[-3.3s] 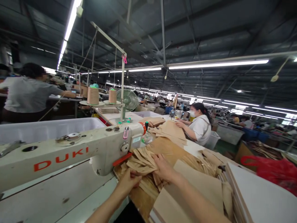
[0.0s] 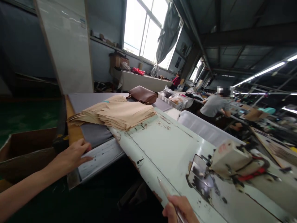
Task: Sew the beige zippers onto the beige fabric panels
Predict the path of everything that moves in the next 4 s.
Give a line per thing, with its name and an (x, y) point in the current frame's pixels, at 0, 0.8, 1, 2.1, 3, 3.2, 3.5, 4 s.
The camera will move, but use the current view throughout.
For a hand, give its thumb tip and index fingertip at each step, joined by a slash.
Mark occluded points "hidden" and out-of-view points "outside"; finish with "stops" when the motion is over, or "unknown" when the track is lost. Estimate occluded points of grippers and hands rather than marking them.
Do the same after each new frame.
small white notepad: (100, 157) (152, 176) (164, 180) (184, 184) (184, 184) (184, 185) (183, 183) (179, 180)
clear plastic pen: hidden hidden outside (202, 213) (200, 211) (200, 210) (211, 215) (206, 216)

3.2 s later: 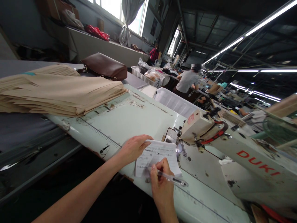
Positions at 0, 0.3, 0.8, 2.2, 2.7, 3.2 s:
small white notepad: (157, 158) (156, 157) (153, 156) (154, 156) (142, 155) (28, 166)
clear plastic pen: (169, 177) (177, 178) (173, 181) (165, 178) (180, 187) (133, 185)
left hand: (149, 142)/(153, 143) (149, 142)/(153, 142) (144, 142)/(149, 142) (144, 143)/(149, 141) (127, 141)/(133, 139) outside/(0, 154)
right hand: (154, 165)/(157, 174) (162, 165)/(162, 175) (155, 167)/(158, 176) (153, 166)/(155, 174) (167, 169)/(168, 174) (125, 175)/(124, 169)

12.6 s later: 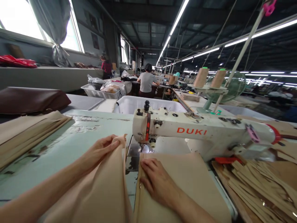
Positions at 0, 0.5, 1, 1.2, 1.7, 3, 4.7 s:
slotted beige fabric panel: (102, 189) (122, 185) (117, 193) (117, 194) (112, 195) (113, 184) (107, 191)
rectangular beige fabric panel: (183, 186) (185, 180) (188, 190) (187, 189) (185, 188) (185, 184) hidden
left hand: (123, 142)/(126, 142) (139, 159)/(143, 152) (138, 162)/(139, 157) (137, 173)/(140, 157) (134, 172)/(143, 160) (136, 175)/(144, 160) outside
right hand: (142, 178)/(138, 164) (144, 191)/(136, 175) (145, 189)/(139, 179) (144, 188)/(139, 175) (146, 185)/(141, 170) (151, 165)/(143, 158) unknown

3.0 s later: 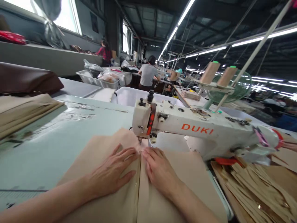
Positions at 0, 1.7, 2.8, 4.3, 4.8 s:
beige zipper: (138, 183) hidden (136, 193) (138, 186) (138, 174)
slotted beige fabric panel: (107, 180) (100, 185) (83, 200) (96, 203) (103, 171)
rectangular beige fabric panel: (186, 185) hidden (182, 191) (185, 187) (181, 173)
left hand: (133, 171)/(141, 156) outside (110, 219)/(130, 190) outside unknown

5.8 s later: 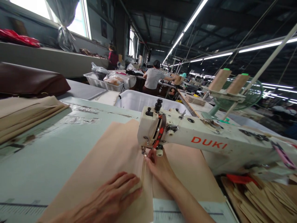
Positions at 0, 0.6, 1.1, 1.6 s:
beige zipper: (143, 167) (143, 167) (143, 157) hidden
slotted beige fabric panel: (109, 170) (110, 169) (114, 155) (118, 147)
rectangular beige fabric panel: (187, 173) (187, 173) (184, 164) (183, 159)
left hand: (132, 222)/(150, 192) outside/(145, 191) (129, 215)/(147, 171) (136, 194)/(149, 162)
right hand: (149, 158)/(147, 156) (151, 154)/(150, 153) (156, 160)/(150, 159) (155, 162)/(145, 159)

